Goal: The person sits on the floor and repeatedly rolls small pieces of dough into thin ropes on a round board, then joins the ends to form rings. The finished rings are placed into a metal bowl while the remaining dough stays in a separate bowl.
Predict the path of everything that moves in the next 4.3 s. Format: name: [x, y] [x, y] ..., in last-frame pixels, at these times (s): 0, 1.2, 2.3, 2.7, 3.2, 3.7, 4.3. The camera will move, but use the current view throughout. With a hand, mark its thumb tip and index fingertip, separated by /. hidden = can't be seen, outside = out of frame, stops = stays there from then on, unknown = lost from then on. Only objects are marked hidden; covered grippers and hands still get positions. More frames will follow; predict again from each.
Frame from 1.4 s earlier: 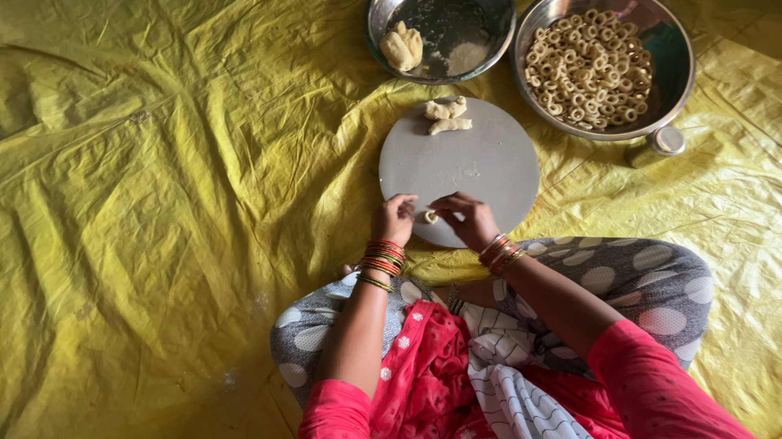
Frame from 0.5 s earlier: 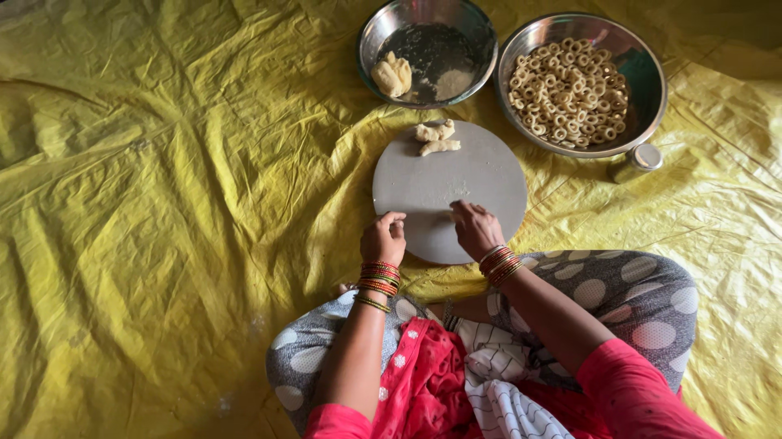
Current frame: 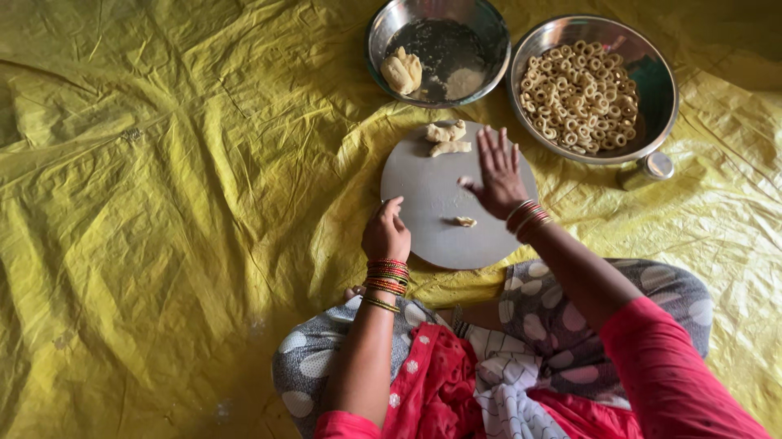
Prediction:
left hand: [395, 215]/[398, 197] [389, 205]/[387, 192] [389, 206]/[384, 194] [386, 203]/[377, 193] [386, 198]/[377, 190] [389, 199]/[380, 193] [390, 197]/[384, 189]
right hand: [454, 182]/[479, 135] [430, 239]/[428, 196] [437, 226]/[442, 182] [450, 195]/[471, 153] [440, 200]/[464, 156] [437, 199]/[463, 155] [428, 219]/[446, 174]

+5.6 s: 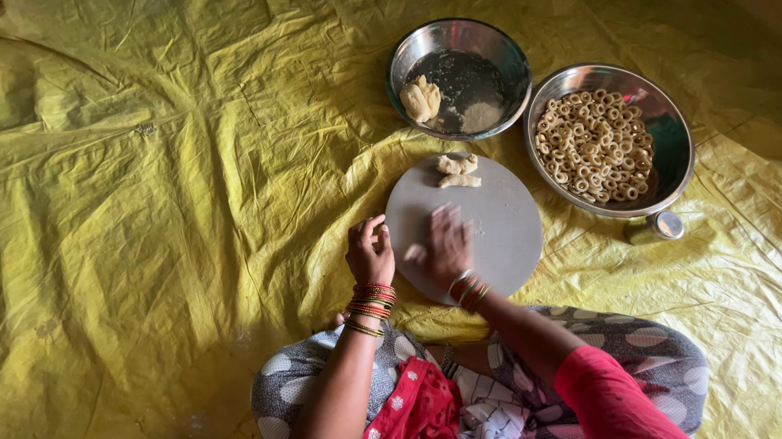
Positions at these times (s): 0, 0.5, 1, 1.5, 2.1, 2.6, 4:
thick dough log: [459, 180] [459, 180] [459, 180] [459, 180] [459, 180] [471, 186] [479, 186]
right hand: [417, 254]/[442, 213] [413, 254]/[441, 217] [415, 246]/[446, 209] [415, 241]/[450, 202] [409, 266]/[437, 223] [472, 193]/[514, 170] [463, 229]/[499, 197]

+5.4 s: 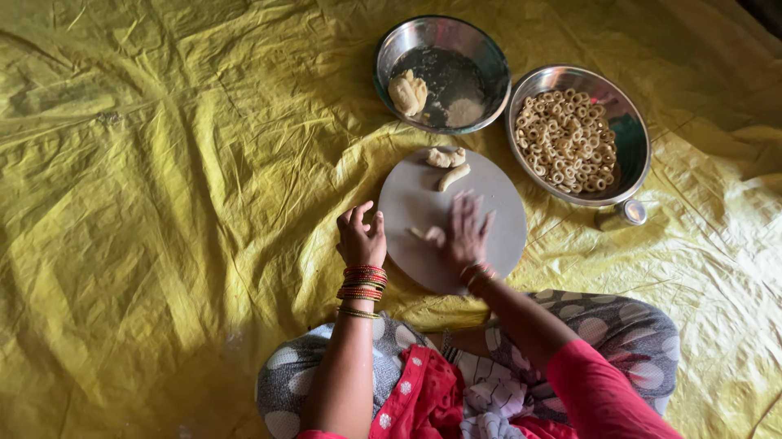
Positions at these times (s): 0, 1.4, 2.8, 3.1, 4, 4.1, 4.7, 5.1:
small dough piece: [428, 239] [424, 243] [419, 278] [421, 276] [436, 269] [433, 262] [433, 244] [435, 246]
left hand: [380, 214]/[369, 204] [378, 222]/[378, 214] [387, 230]/[390, 221] [395, 255]/[395, 247] [423, 260]/[417, 256] [430, 256]/[427, 247] [423, 239]/[425, 233] [431, 245]/[432, 226]
right hand: [430, 239]/[459, 199] [436, 229]/[454, 206] [435, 234]/[446, 210] [454, 253]/[456, 240] [436, 276]/[429, 251] [433, 274]/[427, 260] [442, 254]/[430, 245] [441, 256]/[429, 251]

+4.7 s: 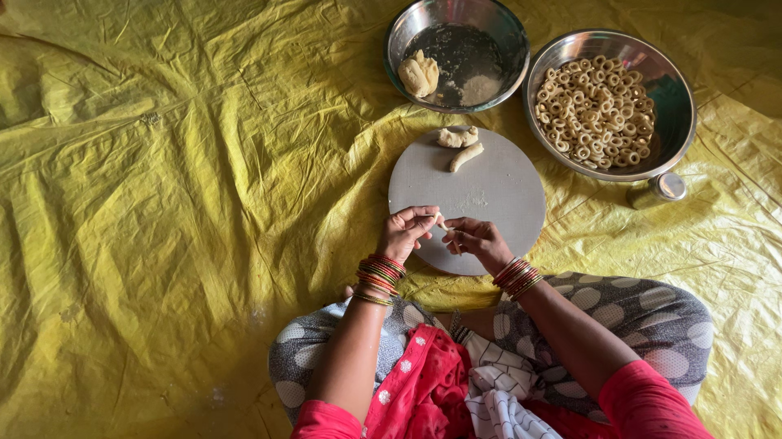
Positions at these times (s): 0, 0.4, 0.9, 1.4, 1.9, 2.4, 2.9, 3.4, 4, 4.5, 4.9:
small dough piece: [442, 224] [442, 227] [445, 232] [441, 236] [447, 232] [463, 217] stops
small dough ring: hidden hidden hidden hidden [424, 224] [430, 223] [437, 227] [443, 228] [438, 228] [437, 226] [440, 232]
left hand: [431, 220]/[435, 214] [439, 226]/[440, 206] [437, 228]/[449, 213] [432, 227]/[445, 207] [423, 229]/[420, 198] [425, 222]/[422, 206] [432, 229]/[430, 211] stops

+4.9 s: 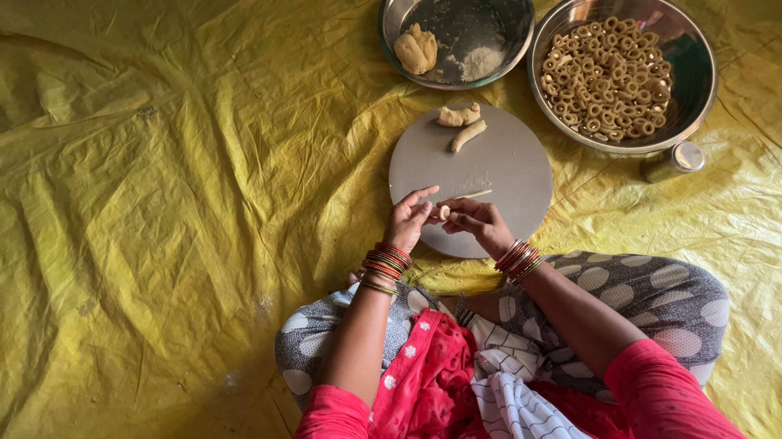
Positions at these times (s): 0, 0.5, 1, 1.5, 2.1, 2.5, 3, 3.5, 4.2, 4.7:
small dough ring: [444, 212] [442, 214] [444, 214] [446, 214] [443, 211] [443, 211] [444, 211] [442, 214] [442, 218] [526, 153]
left hand: [432, 203]/[436, 188] [433, 207]/[434, 193] [438, 212]/[435, 191] [441, 213]/[433, 189] [442, 216]/[435, 188] [439, 211]/[434, 188] [440, 211]/[436, 189] [433, 199]/[436, 190] [440, 213]/[430, 191] [434, 202]/[421, 186]
right hand: [453, 214]/[441, 205] [453, 216]/[444, 209] [454, 215]/[447, 207] [453, 216]/[445, 208] [453, 218]/[445, 207] [454, 215]/[446, 206] [453, 215]/[446, 204] [451, 217]/[445, 207] [447, 223]/[446, 208] [529, 163]/[528, 147]

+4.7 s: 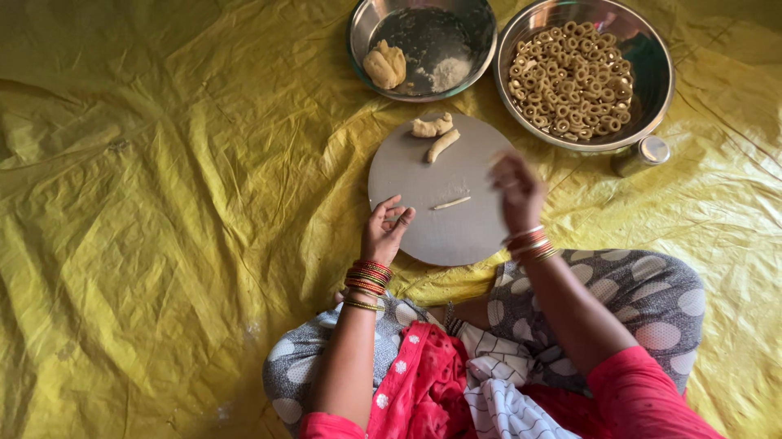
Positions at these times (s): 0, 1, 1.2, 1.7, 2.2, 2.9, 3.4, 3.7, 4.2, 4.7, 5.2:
small dough piece: [451, 204] [451, 206] [449, 207] [422, 219] stops
left hand: [413, 213]/[399, 198] [407, 220]/[406, 213] [412, 222]/[411, 213] [411, 223]/[414, 212] [414, 226]/[415, 211] [418, 224]/[417, 206] [423, 226]/[420, 201] [423, 225]/[424, 204] [416, 230]/[425, 207] [414, 232]/[421, 205] [415, 226]/[408, 199]
right hand: [501, 168]/[499, 153] [457, 206]/[457, 198] [458, 210]/[455, 195] [433, 219]/[429, 212] [433, 216]/[429, 205] [431, 231]/[427, 225] [430, 230]/[430, 217] stops

